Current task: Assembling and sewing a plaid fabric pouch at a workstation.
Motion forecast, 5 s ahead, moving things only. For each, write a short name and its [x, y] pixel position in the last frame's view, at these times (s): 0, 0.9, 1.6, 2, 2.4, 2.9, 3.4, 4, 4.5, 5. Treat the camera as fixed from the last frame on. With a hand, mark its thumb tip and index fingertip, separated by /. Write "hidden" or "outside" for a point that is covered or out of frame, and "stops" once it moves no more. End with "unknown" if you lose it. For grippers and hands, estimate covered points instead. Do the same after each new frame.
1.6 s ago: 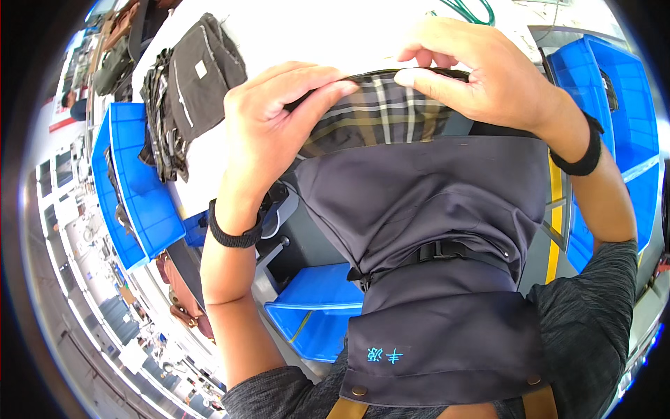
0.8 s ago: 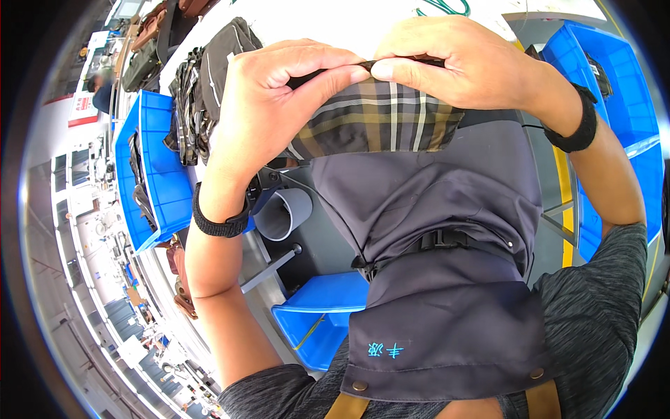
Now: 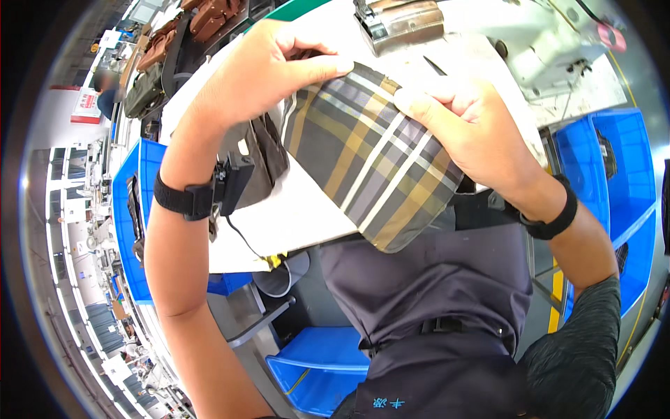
plaid-lined dark fabric pouch: [372, 152] [350, 81] [348, 72] [326, 88] [344, 77] [371, 63] [368, 49] [357, 43] [358, 38] [363, 55]
left hand: [338, 67]/[340, 65] outside [355, 270]/[328, 263] outside [460, 393]/[459, 382] [342, 98]/[363, 63] [373, 86]/[384, 68] [381, 83]/[392, 66] [366, 63]/[378, 41] [348, 49]/[364, 27]
right hand: [406, 100]/[405, 122] [387, 44]/[384, 47] [353, 28]/[355, 36] [340, 14]/[336, 20] [369, 29]/[354, 31] [398, 71]/[375, 61] [401, 90]/[379, 72] [398, 95]/[380, 67] [387, 71]/[372, 44] [376, 44]/[381, 62]

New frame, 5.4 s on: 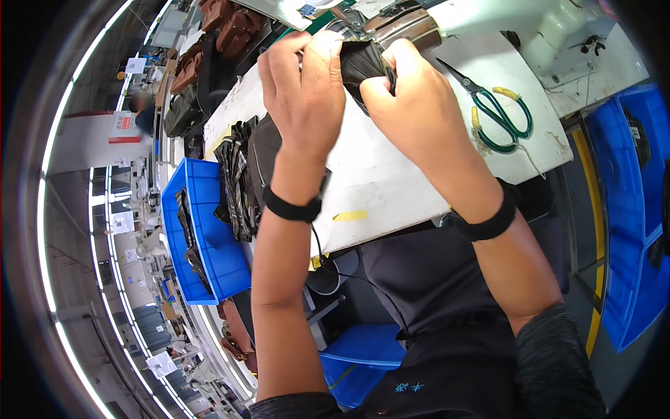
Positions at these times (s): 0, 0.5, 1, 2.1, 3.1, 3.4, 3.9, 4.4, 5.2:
plaid-lined dark fabric pouch: [363, 71] [358, 65] [351, 80] [373, 89] [367, 96] [366, 100] [373, 93] [372, 53] [354, 62]
left hand: [329, 46]/[327, 34] [311, 72]/[327, 45] [313, 68]/[337, 33] [324, 52]/[327, 37] [332, 67]/[359, 49] [343, 64]/[360, 48] [354, 64]/[357, 51] [374, 57]/[367, 61] [383, 87]/[381, 66]
right hand: [375, 81]/[390, 76] [350, 114]/[349, 95] [318, 142]/[346, 154] [397, 48]/[399, 72] [374, 65]/[385, 76] [378, 67]/[382, 69] [375, 66]/[377, 72] [378, 67]/[378, 73] [401, 90]/[389, 74]

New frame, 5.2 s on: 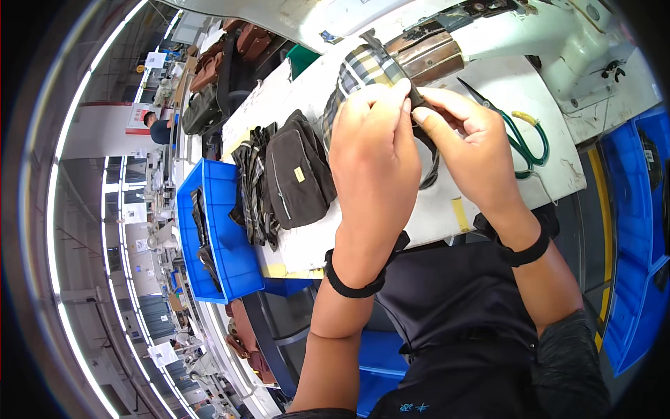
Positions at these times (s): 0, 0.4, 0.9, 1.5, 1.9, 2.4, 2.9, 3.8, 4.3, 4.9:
plaid-lined dark fabric pouch: [377, 82] [397, 101] [391, 123] [387, 123] [387, 121] [388, 119] [395, 115] [381, 82] [405, 104] [377, 101]
left hand: [404, 109]/[404, 88] [389, 100]/[386, 83] [372, 94]/[372, 82] [354, 90]/[366, 83] [356, 89]/[369, 83] [364, 94]/[375, 84] [383, 103]/[382, 86] [399, 106]/[397, 91] [389, 87]/[390, 68] [349, 79]/[347, 64]
right hand: [422, 112]/[411, 94] [420, 108]/[409, 92] [416, 114]/[406, 91] [409, 113]/[400, 98] [414, 115]/[406, 108] [410, 120]/[402, 92] [410, 119]/[402, 94] [419, 105]/[401, 87] [415, 94]/[404, 74] [396, 86]/[408, 94]

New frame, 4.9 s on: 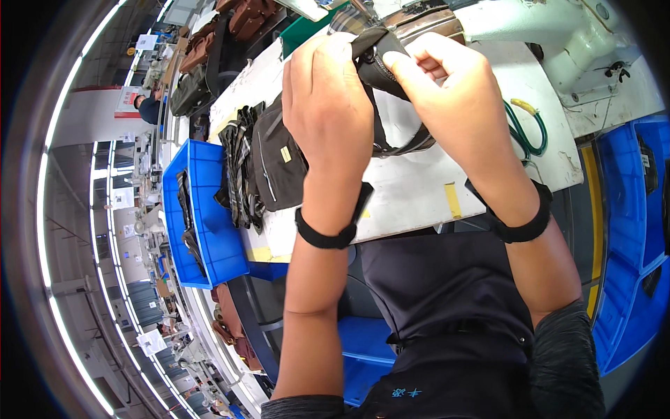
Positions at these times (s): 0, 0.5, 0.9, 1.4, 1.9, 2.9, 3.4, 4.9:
plaid-lined dark fabric pouch: [375, 79] [369, 97] [370, 90] [372, 96] [378, 96] [415, 109] [354, 79] [360, 57]
left hand: [346, 55]/[345, 39] [362, 66]/[390, 51] [367, 62]/[381, 46] [370, 68]/[390, 52] [375, 59]/[386, 43] [397, 63]/[392, 58] [419, 112]/[412, 81] [409, 88]/[403, 75]
right hand: [396, 64]/[407, 74] [410, 90]/[410, 73] [408, 91]/[408, 78] [414, 83]/[410, 67] [406, 64]/[408, 61] [405, 66]/[400, 66] [429, 97]/[416, 92] [421, 76]/[409, 73]

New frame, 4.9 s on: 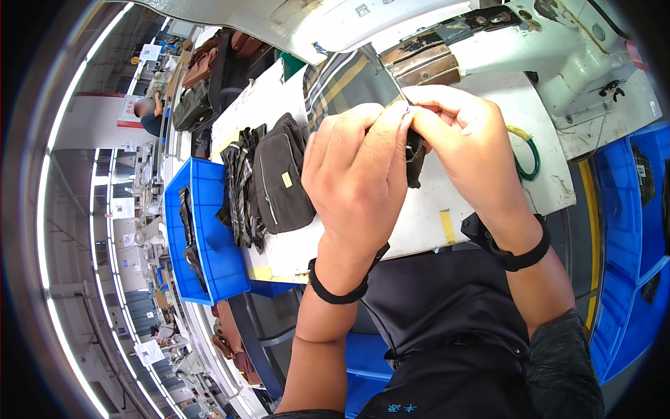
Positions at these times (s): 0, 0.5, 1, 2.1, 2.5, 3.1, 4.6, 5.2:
plaid-lined dark fabric pouch: [356, 92] [374, 81] [370, 90] [380, 127] [376, 130] [369, 126] [353, 126] [358, 127]
left hand: [403, 123]/[397, 112] [371, 97]/[368, 89] [337, 85]/[332, 76] [355, 117]/[379, 102] [362, 113]/[385, 100] [358, 97]/[380, 80] [355, 84]/[358, 69] [369, 81]/[364, 60]
right hand: [415, 110]/[403, 106] [392, 90]/[395, 97] [398, 121]/[405, 101] [406, 136]/[400, 113] [407, 134]/[403, 111] [401, 107]/[395, 90] [387, 110]/[391, 97] [389, 93]/[388, 129]

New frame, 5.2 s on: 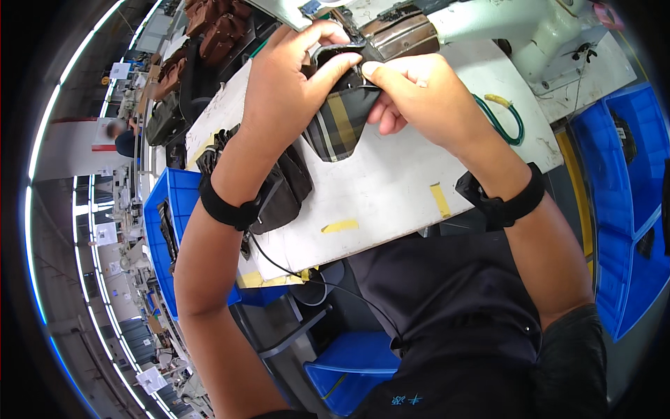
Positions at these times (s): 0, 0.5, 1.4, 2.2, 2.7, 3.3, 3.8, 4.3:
plaid-lined dark fabric pouch: [340, 105] [341, 108] [376, 96] [353, 94] [370, 90] [376, 85] [347, 64] [347, 69]
left hand: [349, 58]/[342, 38] [336, 70]/[360, 51] [357, 73]/[352, 59] [330, 71]/[329, 64] [353, 79]/[349, 64] [371, 74]/[369, 61] [373, 93]/[374, 75] [377, 102]/[386, 82]
right hand: [370, 67]/[371, 104] [369, 69]/[372, 108] [379, 84]/[389, 90] [394, 108]/[374, 86] [400, 110]/[370, 78] [401, 108]/[367, 73] [387, 98]/[369, 77] [397, 104]/[383, 89]

